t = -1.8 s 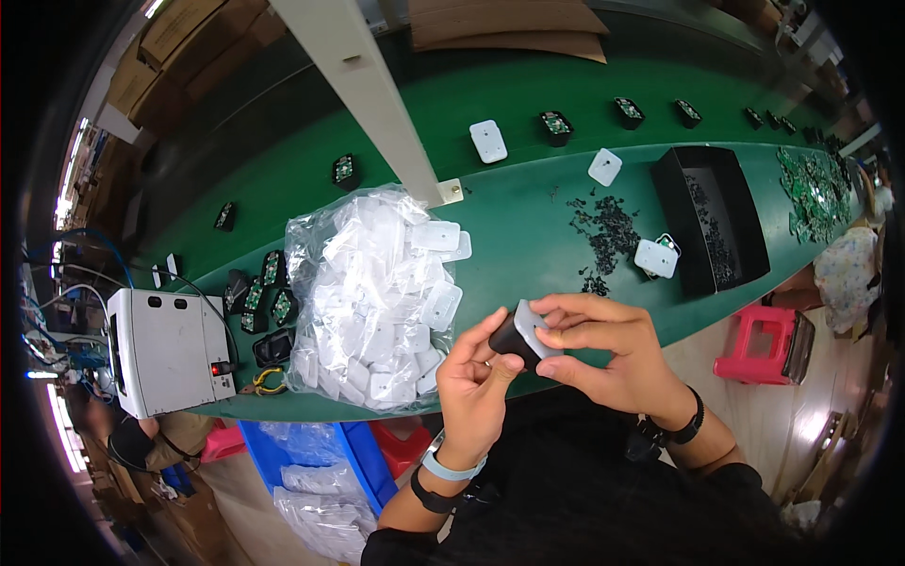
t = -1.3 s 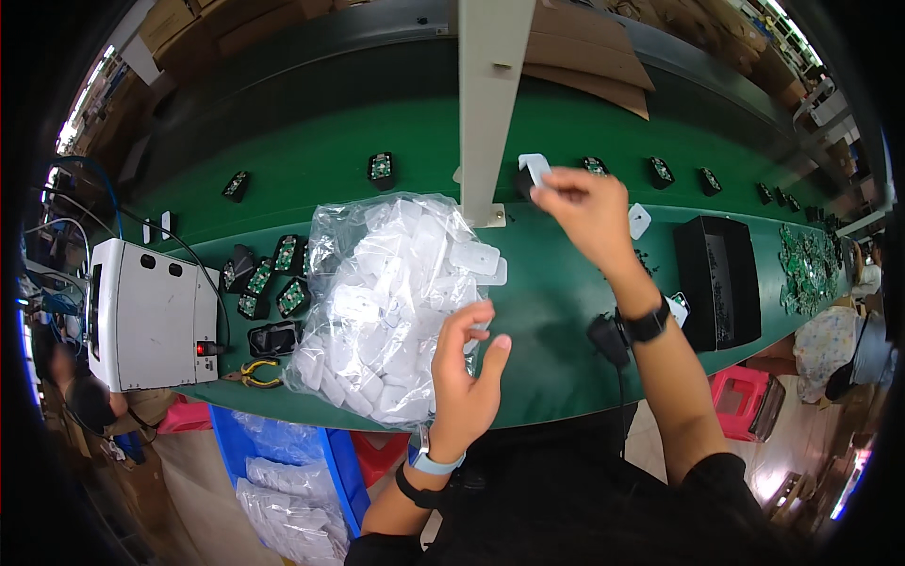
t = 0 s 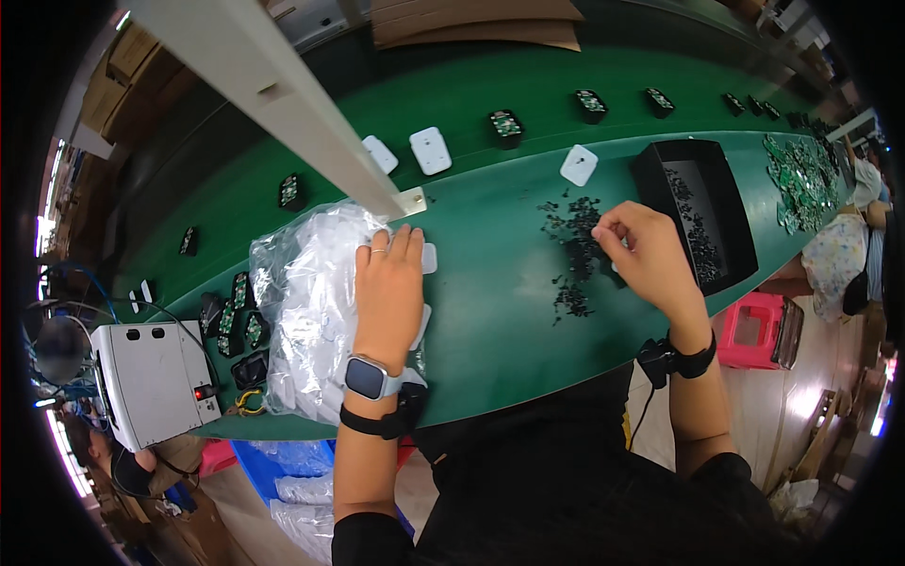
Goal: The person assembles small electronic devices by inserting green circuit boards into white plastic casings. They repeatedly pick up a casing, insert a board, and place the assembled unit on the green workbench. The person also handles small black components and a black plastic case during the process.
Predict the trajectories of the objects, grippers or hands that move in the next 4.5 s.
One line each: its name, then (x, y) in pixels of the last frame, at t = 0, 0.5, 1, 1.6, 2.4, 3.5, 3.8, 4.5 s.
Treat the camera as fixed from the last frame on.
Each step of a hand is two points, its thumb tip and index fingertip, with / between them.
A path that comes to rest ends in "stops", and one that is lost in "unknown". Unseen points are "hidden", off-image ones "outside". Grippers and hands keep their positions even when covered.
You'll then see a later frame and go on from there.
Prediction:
white plastic cover: hidden (430, 303) (439, 372) (484, 395) (502, 390) (493, 388) (478, 376) (583, 365)
small black button: hidden hidden hidden (497, 391) (501, 379) (497, 379) (489, 362) (597, 356)
left hand: (403, 269)/(415, 234) (421, 303)/(421, 286) (425, 364)/(453, 318) (444, 372)/(498, 342) (475, 369)/(509, 327) (486, 384)/(487, 354) (419, 369)/(436, 344) (192, 252)/(180, 251)
right hand: (602, 232)/(607, 231) (552, 203)/(554, 203) (521, 230)/(521, 228) (511, 398)/(521, 387) (521, 383)/(529, 377) (502, 419)/(472, 361) (493, 406)/(461, 337) (598, 396)/(574, 321)

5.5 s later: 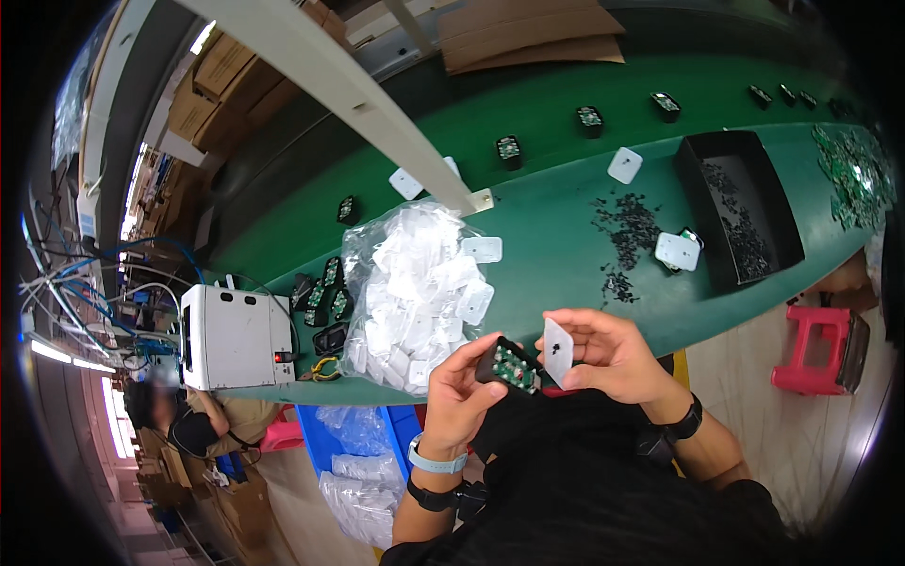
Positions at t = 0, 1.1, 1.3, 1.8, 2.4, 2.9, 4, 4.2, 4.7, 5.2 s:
white plastic cover: (557, 351) (557, 331) (537, 321) (537, 243) (528, 142) (493, 145) stops
black housing with circuit board: (509, 368) (532, 331) (528, 337) (531, 252) hidden hidden hidden hidden hidden hidden
white plastic cover: (481, 250) (481, 250) (481, 250) (481, 250) (481, 250) (481, 250) (481, 250) (481, 250) (507, 248) (525, 339)
small black button: hidden hidden hidden hidden hidden hidden hidden hidden (604, 283) (527, 329)
left hand: (505, 387)/(494, 336) (537, 355)/(523, 314) (532, 329)/(522, 296) (529, 321)/(503, 278) (485, 329)/(472, 314) (426, 184)/(412, 178) (443, 268)/(437, 262) (495, 278)/(488, 265) (500, 264)/(502, 245) (509, 363)/(532, 353)
right hand: (562, 382)/(545, 315) (549, 372)/(549, 323) (538, 355)/(542, 319) (546, 256)/(538, 225) (538, 144)/(540, 117) (486, 207)/(481, 176) (595, 196)/(593, 194) (583, 193)/(583, 190) (610, 288)/(610, 284) (537, 342)/(540, 329)

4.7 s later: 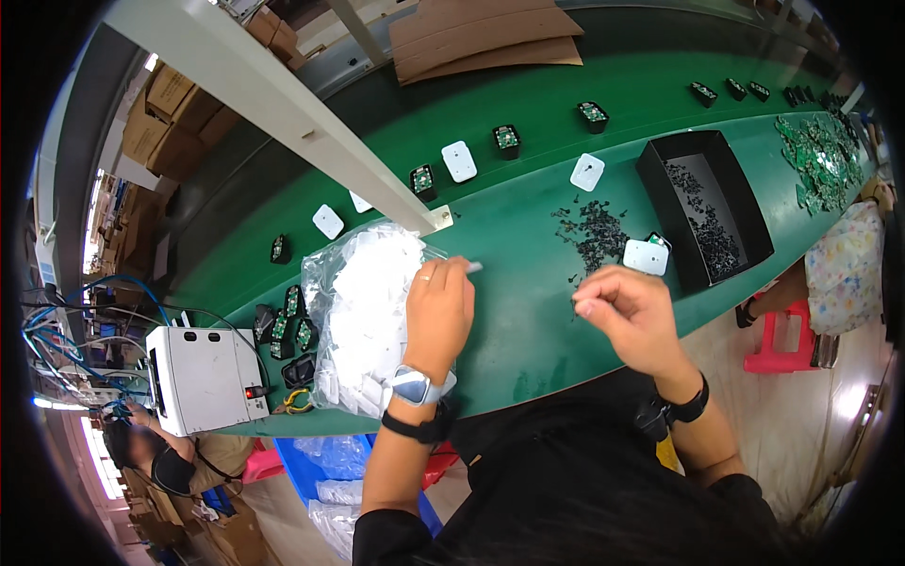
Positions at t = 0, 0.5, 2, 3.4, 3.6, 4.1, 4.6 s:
white plastic cover: (470, 267) (499, 363) (508, 358) (562, 339) (502, 356) (551, 355) (548, 352)
black housing with circuit board: (280, 249) (280, 249) (280, 249) (272, 285) (387, 391) (508, 372) (522, 361)
small black button: (574, 301) (500, 356) (512, 357) (577, 325) (523, 340) (543, 358) hidden
left hand: (464, 285)/(464, 266) (483, 387)/(507, 377) (497, 362)/(480, 354) (275, 289)/(263, 272) (377, 408)/(377, 356) (501, 394)/(479, 348) (518, 390)/(500, 343)
right hand: (580, 306)/(580, 301) (511, 367)/(513, 355) (511, 391)/(493, 333) (593, 349)/(558, 307) (543, 367)/(506, 310) (541, 401)/(537, 324) (535, 403)/(525, 335)

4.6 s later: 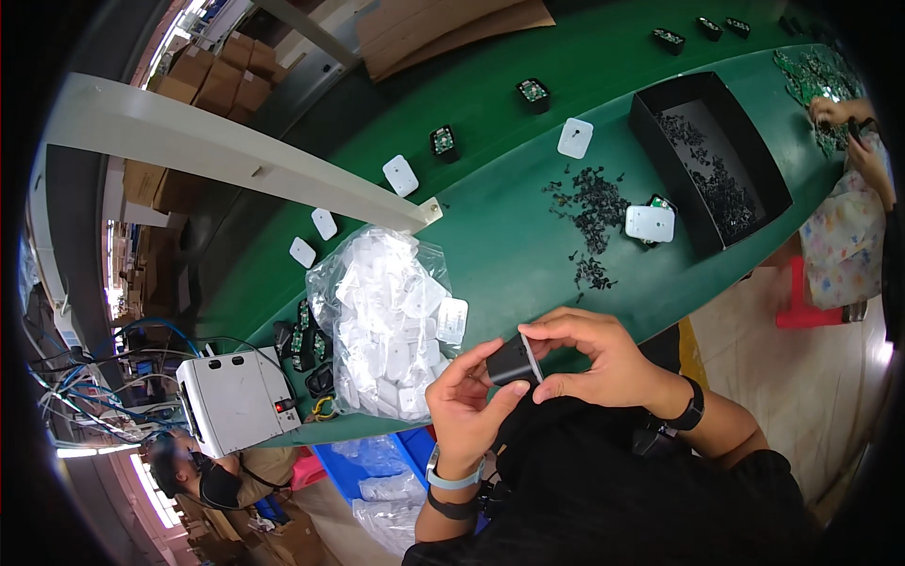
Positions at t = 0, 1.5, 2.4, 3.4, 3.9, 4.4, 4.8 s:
white plastic cover: (530, 355) (281, 281) (256, 296) stops
white plastic cover: (451, 321) (451, 321) (451, 321) (496, 353) (514, 353) stops
left hand: (522, 385)/(499, 338) (280, 278)/(270, 289) (462, 351)/(450, 341) (494, 363)/(480, 329) (513, 371)/(494, 332) (521, 375)/(486, 322) (519, 373)/(483, 328)
right hand: (537, 400)/(520, 329) (573, 319)/(575, 302) (583, 256)/(583, 253) (510, 351)/(510, 342) (526, 354)/(525, 346) (521, 348)/(508, 323) (514, 350)/(506, 324)

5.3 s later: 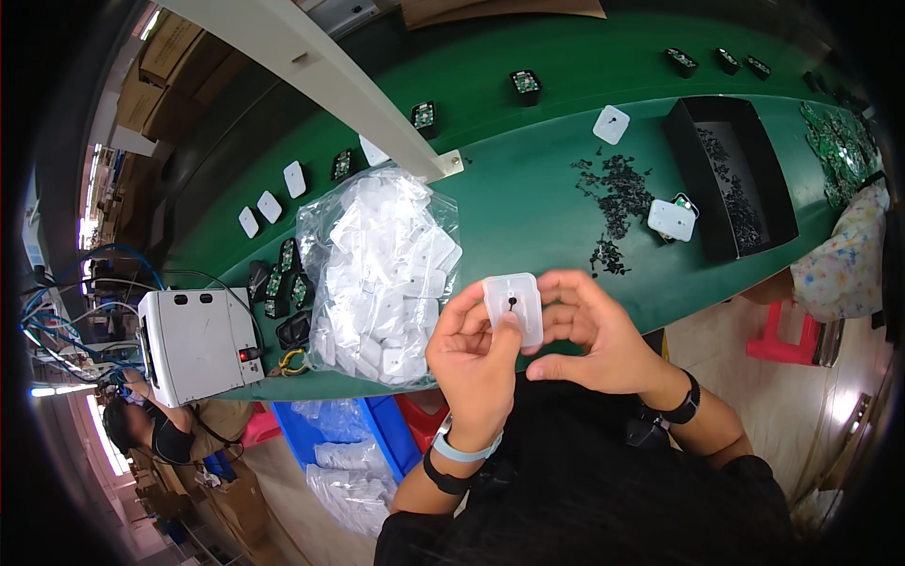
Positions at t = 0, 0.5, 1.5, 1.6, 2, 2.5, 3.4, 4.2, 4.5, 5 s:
white plastic cover: (513, 310) (508, 298) (516, 327) (514, 328) (536, 313) (584, 263) (552, 324) (535, 323) (518, 296) (538, 93)
black housing with circuit board: (342, 164) (342, 164) (342, 164) (342, 164) (342, 164) (311, 171) (502, 350) (527, 329) (484, 300) (525, 103)
small black button: (512, 301) (504, 290) (533, 300) (536, 301) (549, 305) (593, 260) (551, 322) hidden hidden hidden
left hand: (509, 314)/(486, 279) (501, 306)/(480, 273) (515, 339)/(502, 307) (513, 338)/(501, 308) (474, 305)/(453, 281) (323, 184)/(300, 181) (503, 375)/(493, 318) (525, 352)/(507, 300) (511, 315)/(496, 274) (499, 304)/(485, 278)
right hand: (532, 357)/(532, 294) (527, 357)/(533, 346) (528, 334)/(520, 288) (530, 347)/(517, 296) (549, 357)/(521, 285) (598, 309)/(566, 235) (552, 367)/(536, 287) (538, 365)/(529, 302) (523, 333)/(523, 293) (540, 117)/(549, 97)

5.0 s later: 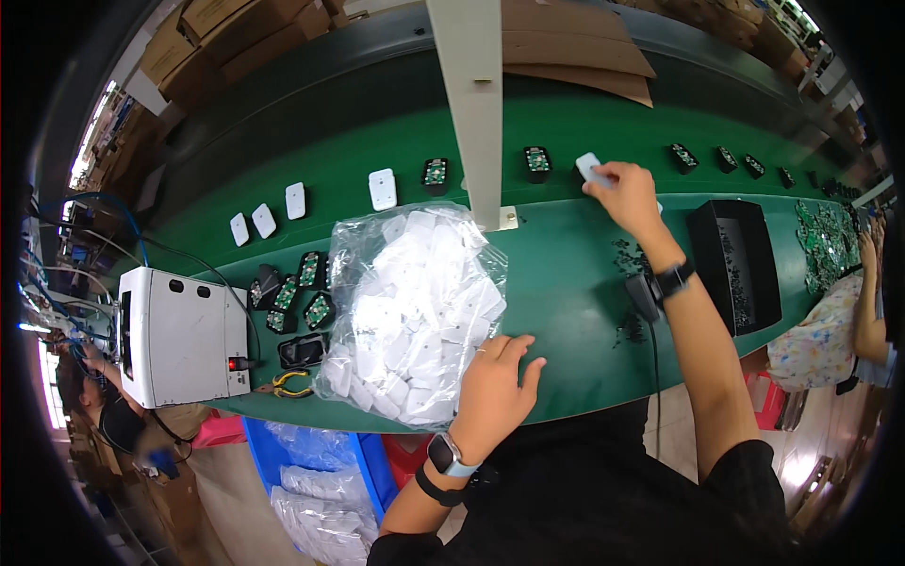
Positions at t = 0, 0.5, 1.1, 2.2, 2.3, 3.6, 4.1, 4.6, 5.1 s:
white plastic cover: hidden (487, 298) (508, 305) (578, 376) (581, 376) (618, 345) (586, 365) (591, 390) (579, 379)
black housing with circuit board: (436, 175) (436, 175) (436, 175) (436, 175) (436, 175) (396, 178) (510, 388) (558, 395) (563, 381)
small black button: hidden hidden hidden (594, 375) (589, 376) (622, 340) (587, 359) (590, 390) hidden
left hand: (533, 359)/(525, 334) (491, 320)/(479, 295) (515, 309)/(507, 303) (571, 391)/(558, 365) (571, 390)/(559, 364) (398, 191)/(372, 184) (502, 414)/(482, 358) (554, 418)/(539, 371) (558, 404)/(544, 357)
right hand: (586, 192)/(596, 175) (604, 193)/(613, 172) (624, 345)/(624, 339) (601, 380)/(612, 366) (601, 378)/(611, 362) (628, 367)/(607, 305) (585, 399)/(572, 326) (584, 426)/(589, 356) (581, 417)/(586, 358)

